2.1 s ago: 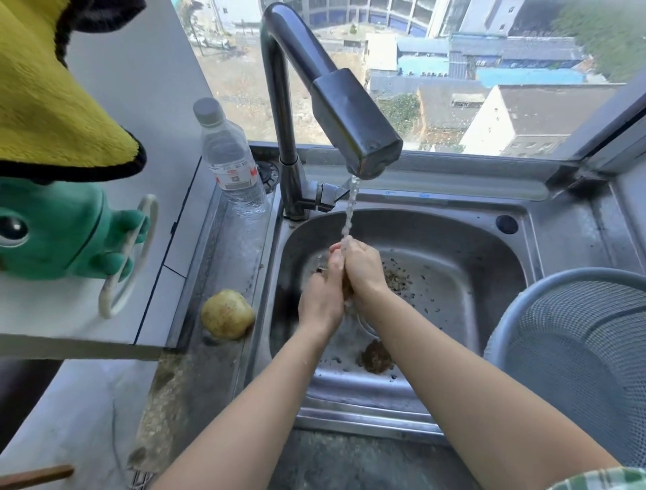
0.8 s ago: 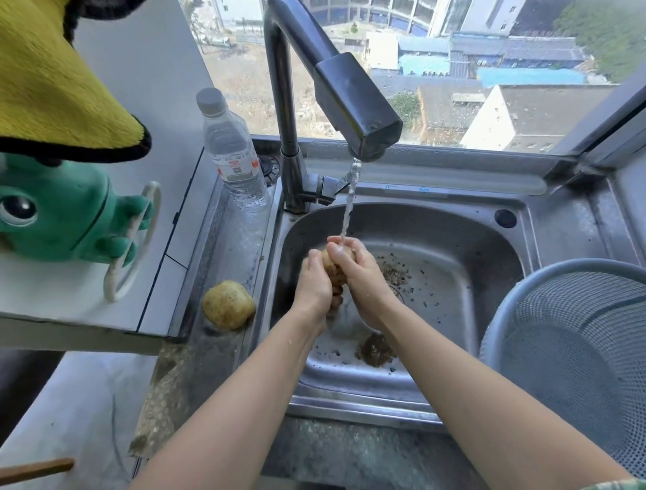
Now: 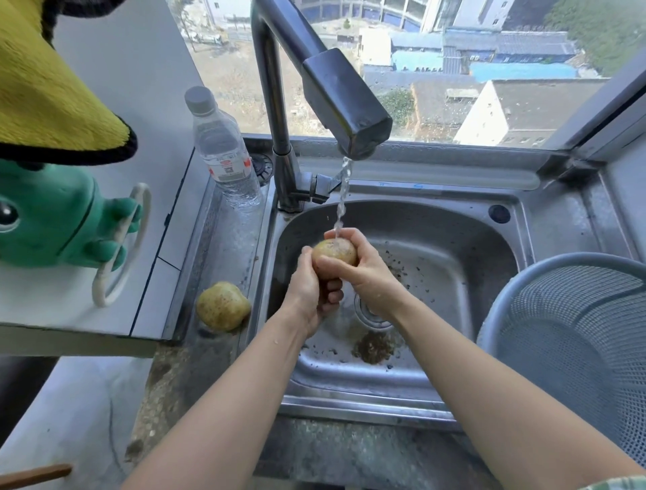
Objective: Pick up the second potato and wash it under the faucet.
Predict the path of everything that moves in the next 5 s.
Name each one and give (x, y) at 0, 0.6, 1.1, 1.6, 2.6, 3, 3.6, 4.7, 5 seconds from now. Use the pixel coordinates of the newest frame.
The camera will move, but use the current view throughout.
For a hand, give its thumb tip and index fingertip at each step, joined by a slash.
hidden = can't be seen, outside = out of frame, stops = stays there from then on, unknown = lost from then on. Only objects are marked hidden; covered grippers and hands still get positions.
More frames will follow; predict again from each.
yellow potato: (334, 258) (333, 264) (324, 267) (336, 263) (321, 268) (320, 266) (321, 268) (327, 257) (327, 260)
left hand: (310, 245)/(344, 272) (313, 247)/(341, 264) (302, 258)/(333, 278) (324, 239)/(350, 284) (297, 257)/(329, 285) (306, 260)/(325, 281) (310, 248)/(331, 278) (301, 235)/(337, 272) (304, 252)/(340, 281)
right hand: (317, 260)/(322, 240) (318, 246)/(322, 238) (322, 263)/(315, 242) (330, 237)/(330, 242) (314, 266)/(308, 241) (313, 270)/(303, 244) (315, 243)/(310, 243) (342, 240)/(324, 227) (312, 247)/(314, 232)

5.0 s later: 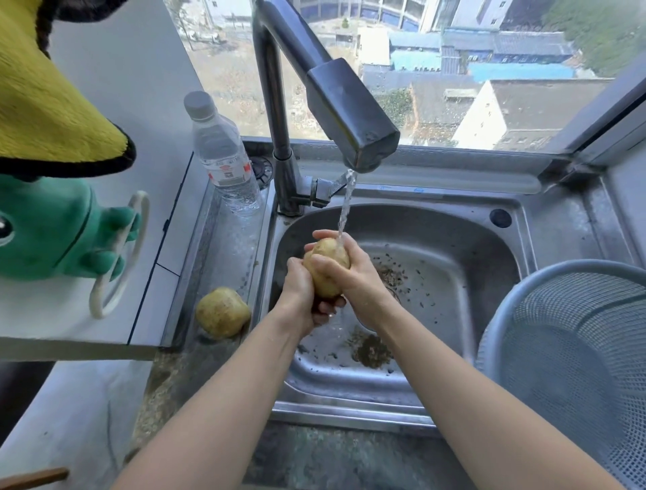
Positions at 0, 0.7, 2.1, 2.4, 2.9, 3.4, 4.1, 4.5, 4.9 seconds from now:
yellow potato: (328, 267) (338, 262) (306, 266) (311, 270) (326, 271) (324, 267) (313, 272) (307, 261) (319, 265)
left hand: (305, 258)/(341, 287) (328, 246)/(331, 238) (278, 239)/(303, 252) (302, 240)/(329, 255) (315, 244)/(342, 256) (311, 246)/(340, 252) (293, 248)/(323, 255) (296, 240)/(329, 245) (316, 237)/(343, 241)
right hand: (312, 254)/(315, 238) (344, 234)/(323, 247) (321, 250)/(320, 258) (326, 239)/(314, 239) (310, 257)/(307, 245) (309, 251)/(310, 237) (319, 252)/(311, 234) (300, 255)/(305, 234) (320, 243)/(315, 237)

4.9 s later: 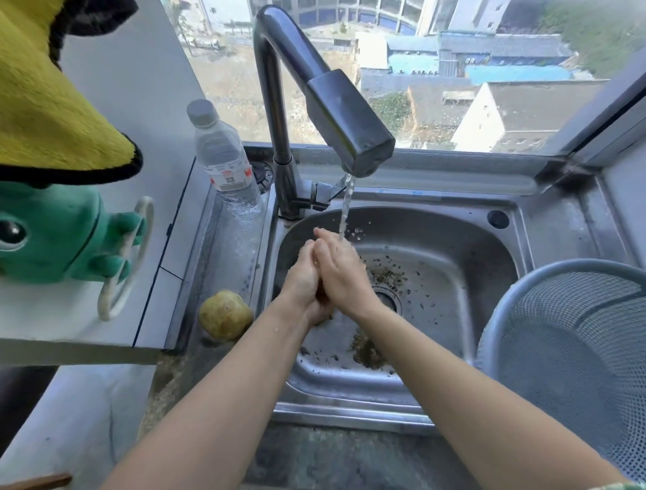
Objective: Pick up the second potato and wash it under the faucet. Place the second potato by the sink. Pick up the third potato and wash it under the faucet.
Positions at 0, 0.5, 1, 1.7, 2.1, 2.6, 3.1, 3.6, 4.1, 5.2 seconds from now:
yellow potato: (319, 268) (334, 272) (335, 275) (324, 278) (285, 313) (225, 366) (216, 372) stops
brown-speckled yellow potato: (320, 312) (320, 312) (320, 312) (320, 312) (320, 312) (320, 312) (320, 312) (323, 300) (332, 296) (328, 292)
left hand: (316, 241)/(342, 244) (321, 243)/(346, 250) (331, 236)/(345, 263) (345, 282)/(321, 264) (304, 324)/(265, 304) (247, 372)/(195, 369) (285, 310)/(282, 307) (324, 305)/(313, 277) (353, 290)/(341, 290) (321, 271)/(334, 273)
right hand: (320, 246)/(315, 240) (336, 242)/(327, 254) (331, 237)/(317, 257) (343, 250)/(327, 273) (324, 286)/(311, 291) (316, 294)/(308, 293) (319, 280)/(311, 283) (347, 292)/(342, 298) (343, 279)/(335, 284) (325, 270)/(319, 274)

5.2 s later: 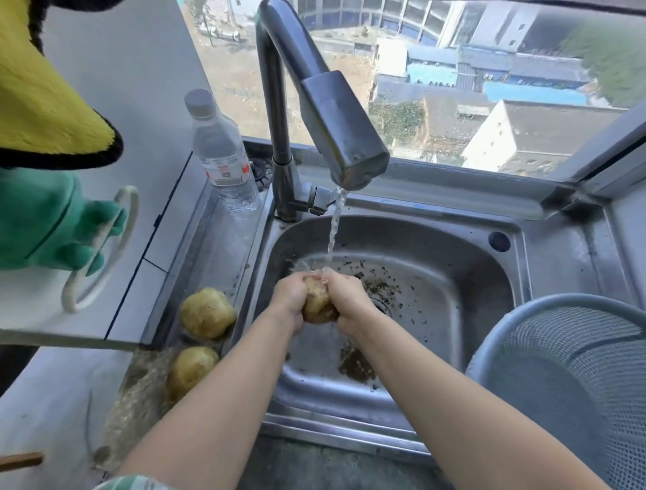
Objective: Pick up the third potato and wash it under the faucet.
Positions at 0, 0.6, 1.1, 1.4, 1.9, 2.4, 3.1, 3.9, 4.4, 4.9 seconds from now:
brown-speckled yellow potato: (318, 299) (332, 287) (326, 281) (313, 281) (323, 281) (305, 268) (317, 276) (326, 277) (330, 280) (333, 284)
left hand: (313, 276)/(325, 280) (326, 261)/(337, 268) (308, 255)/(327, 268) (303, 254)/(323, 265) (295, 252)/(320, 259) (289, 249)/(319, 259) (298, 247)/(310, 255) (311, 251)/(332, 291) (322, 267)/(329, 269) (330, 256)/(336, 251)
right hand: (316, 276)/(310, 279) (327, 267)/(320, 268) (326, 259)/(318, 262) (318, 265)/(314, 254) (324, 254)/(317, 265) (306, 259)/(310, 249) (327, 254)/(313, 245) (307, 255)/(314, 252) (342, 245)/(322, 269) (346, 255)/(321, 284)

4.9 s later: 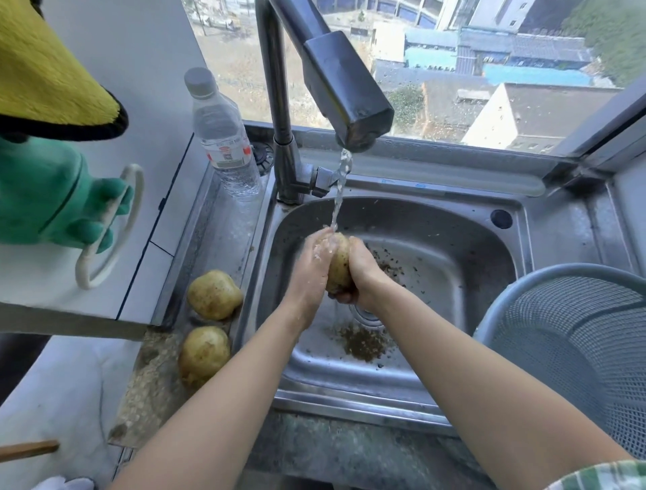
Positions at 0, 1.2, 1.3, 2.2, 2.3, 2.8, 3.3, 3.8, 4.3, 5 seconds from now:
brown-speckled yellow potato: (337, 264) (315, 264) (313, 264) (317, 263) (324, 269) (318, 269) (322, 274) (331, 266) (335, 260) (337, 266)
left hand: (333, 235)/(339, 232) (285, 239)/(301, 248) (278, 239)/(297, 251) (294, 239)/(325, 251) (304, 241)/(335, 254) (292, 245)/(315, 257) (303, 244)/(317, 256) (316, 232)/(330, 239) (328, 244)/(337, 239) (328, 247)/(335, 247)
right hand: (349, 236)/(325, 265) (319, 250)/(311, 237) (315, 247)/(311, 235) (309, 245)/(305, 231) (317, 233)/(307, 237) (326, 238)/(308, 238) (318, 243)/(305, 256) (331, 248)/(309, 256) (329, 239)/(317, 254) (331, 253)/(318, 267)

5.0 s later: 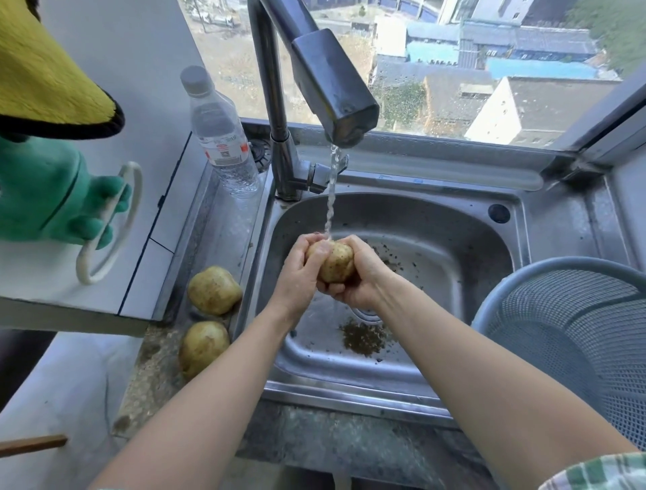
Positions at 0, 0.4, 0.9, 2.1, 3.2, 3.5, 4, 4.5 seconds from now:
left hand: (326, 243)/(333, 243) (313, 239)/(318, 244) (299, 239)/(315, 247) (327, 243)/(332, 251) (294, 230)/(316, 237) (310, 237)/(327, 244) (303, 233)/(326, 242) (320, 240)/(332, 236)
right hand: (328, 249)/(316, 263) (330, 242)/(318, 257) (332, 244)/(324, 248) (344, 243)/(334, 246) (322, 240)/(313, 262) (338, 240)/(322, 277) (344, 238)/(323, 274) (344, 234)/(327, 272)

